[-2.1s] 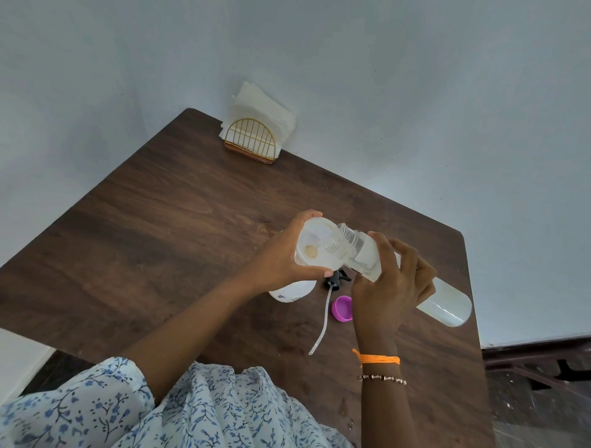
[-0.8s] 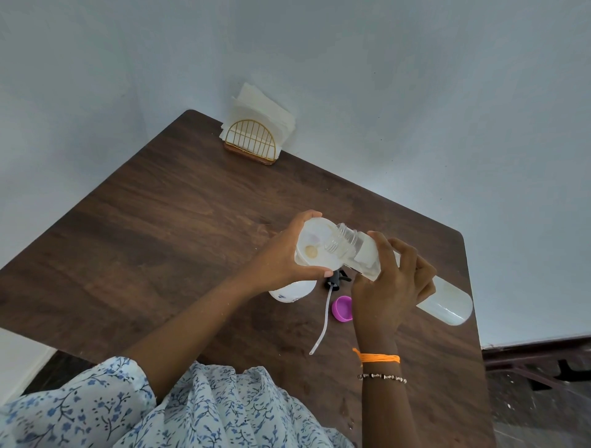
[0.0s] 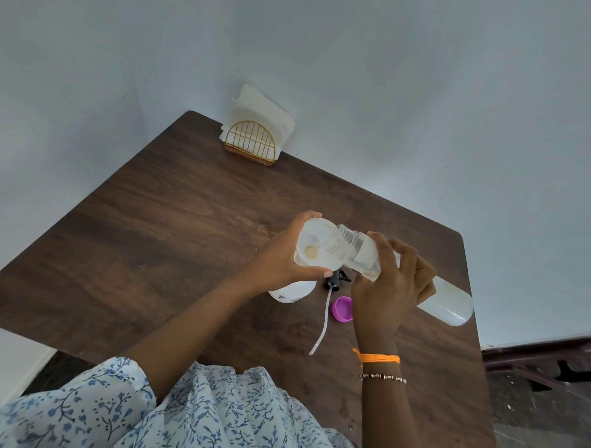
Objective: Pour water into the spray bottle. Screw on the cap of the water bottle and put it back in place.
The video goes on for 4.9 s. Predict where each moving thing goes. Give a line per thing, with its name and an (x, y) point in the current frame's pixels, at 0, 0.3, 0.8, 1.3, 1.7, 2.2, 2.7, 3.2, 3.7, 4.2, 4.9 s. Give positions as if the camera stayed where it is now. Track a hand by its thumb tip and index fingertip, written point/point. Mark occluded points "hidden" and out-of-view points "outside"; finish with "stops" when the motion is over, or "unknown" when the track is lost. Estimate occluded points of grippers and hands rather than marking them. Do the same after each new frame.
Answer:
clear water bottle: (405, 276) (406, 277) (406, 278) (407, 278) (406, 278) (397, 276) (384, 254) (409, 194) (400, 118) (384, 131) (379, 137)
purple bottle cap: (343, 309) (343, 309) (343, 309) (343, 309) (343, 309) (343, 309) (343, 309) (343, 309) (343, 309) (343, 309) (352, 288)
left hand: (332, 271)/(322, 212) (331, 272)/(321, 213) (331, 271)/(321, 213) (331, 272)/(321, 213) (331, 272)/(322, 213) (330, 271)/(323, 214) (332, 259)/(323, 211) (332, 210)/(330, 185) (378, 174)/(368, 139) (370, 181)/(355, 140) (367, 184)/(354, 144)
right hand: (357, 269)/(372, 237) (359, 270)/(373, 236) (362, 272)/(372, 236) (363, 273)/(373, 235) (363, 275)/(373, 236) (360, 271)/(371, 235) (363, 259)/(390, 234) (382, 182)/(425, 177) (407, 97)/(424, 93) (354, 280)/(357, 269) (347, 288)/(353, 283)

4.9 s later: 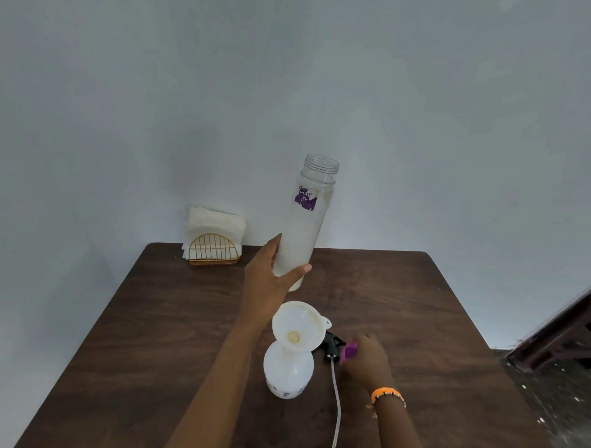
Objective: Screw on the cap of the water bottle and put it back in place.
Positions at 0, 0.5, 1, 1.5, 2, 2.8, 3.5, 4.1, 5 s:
clear water bottle: (305, 223) (305, 223) (295, 212) (294, 201) (308, 164) (312, 158) (312, 157) (306, 160) (309, 163)
purple bottle cap: (349, 352) (361, 200) (318, 129) (308, 124) (331, 66) (332, 54) (330, 57) (322, 64) (331, 69)
left hand: (311, 263)/(289, 234) (313, 262)/(287, 229) (307, 251)/(277, 218) (307, 239)/(278, 208) (322, 204)/(291, 171) (326, 198)/(296, 165) (326, 197)/(295, 165) (323, 199)/(290, 166) (320, 200)/(291, 168)
right hand: (344, 354)/(348, 346) (357, 194)/(369, 193) (306, 134)/(307, 117) (316, 122)/(305, 106) (333, 55)/(352, 43) (331, 48)/(361, 32) (339, 57)/(358, 37) (350, 47)/(360, 38) (346, 73)/(351, 52)

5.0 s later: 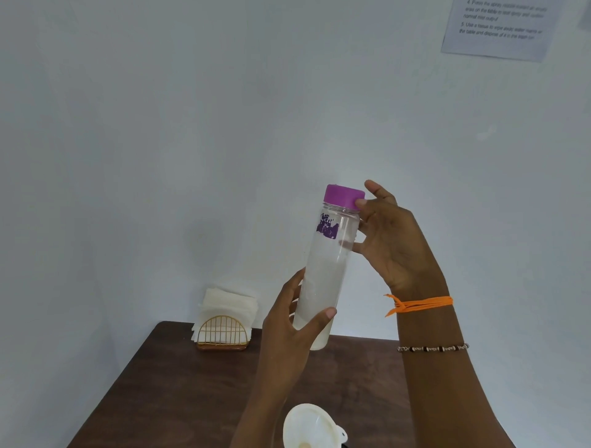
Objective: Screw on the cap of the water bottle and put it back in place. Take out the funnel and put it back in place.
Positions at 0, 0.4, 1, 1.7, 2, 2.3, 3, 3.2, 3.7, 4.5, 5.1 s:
clear water bottle: (326, 269) (326, 268) (334, 274) (330, 279) (332, 279) (325, 279) (283, 310) (277, 320) (275, 317) stops
purple bottle cap: (344, 197) (344, 195) (350, 196) (343, 197) (343, 201) (337, 213) (289, 284) (281, 296) (276, 289) (280, 286) (280, 286)
left hand: (336, 302)/(310, 273) (336, 302)/(309, 272) (335, 302)/(325, 275) (350, 321)/(329, 291) (353, 317)/(325, 283) (341, 313)/(315, 283) (280, 345)/(267, 325) (272, 347)/(261, 330) (270, 341)/(260, 324) (278, 341)/(272, 327) (302, 434)/(311, 422)
right hand: (356, 200)/(359, 182) (342, 206)/(361, 177) (348, 186)/(337, 175) (329, 190)/(319, 194) (325, 191)/(324, 192) (319, 204)/(325, 206) (279, 294)/(290, 272) (276, 306)/(283, 289) (271, 299)/(278, 284) (284, 308)/(280, 300) (321, 406)/(317, 391)

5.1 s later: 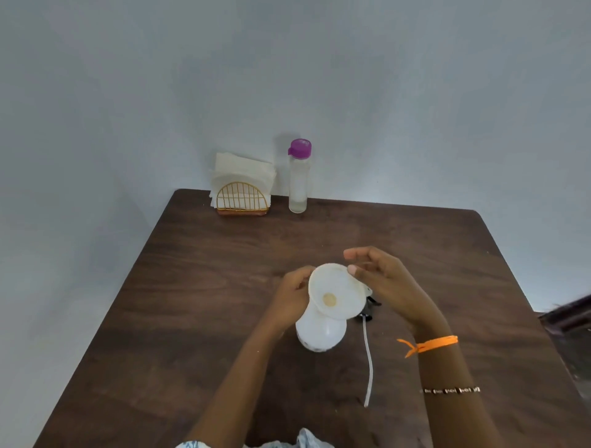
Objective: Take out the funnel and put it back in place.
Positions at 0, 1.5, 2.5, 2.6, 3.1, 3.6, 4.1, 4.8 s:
white plastic funnel: (337, 291) (357, 290) (364, 273) (363, 260) (328, 217) (325, 208) (336, 209) (336, 209)
left hand: (326, 287)/(335, 278) (335, 312)/(336, 295) (320, 288)/(323, 279) (314, 275)/(320, 267) (311, 230)/(313, 223) (312, 226)/(314, 220) (315, 238)/(318, 232) (302, 310)/(323, 296)
right hand: (347, 266)/(343, 254) (371, 284)/(364, 272) (373, 275)/(368, 262) (371, 264)/(369, 252) (343, 216)/(339, 208) (338, 208)/(334, 201) (340, 219)/(354, 206) (367, 302)/(368, 301)

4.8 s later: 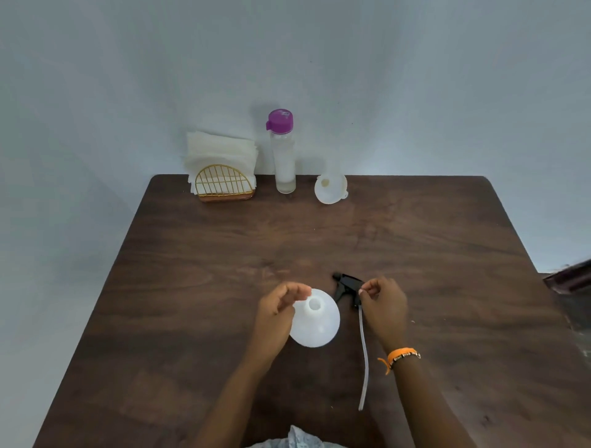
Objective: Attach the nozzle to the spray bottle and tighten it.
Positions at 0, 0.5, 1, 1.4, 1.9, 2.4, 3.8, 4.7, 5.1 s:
black spray nozzle with tube: (350, 287) (354, 289) (359, 279) (371, 219) (346, 177) (311, 212) (311, 280) stops
left hand: (291, 309)/(311, 294) (321, 315)/(321, 296) (319, 312)/(319, 297) (318, 311)/(319, 295) (319, 312)/(320, 295) (320, 312)/(321, 293) (318, 313)/(325, 295) (311, 311)/(316, 295) (316, 317)/(320, 299)
right hand: (363, 291)/(363, 290) (352, 300)/(364, 304) (357, 291)/(363, 288) (363, 247)/(364, 240) (345, 219)/(349, 199) (313, 251)/(316, 230) (312, 307)/(305, 291) (303, 311)/(313, 298) (315, 308)/(315, 293)

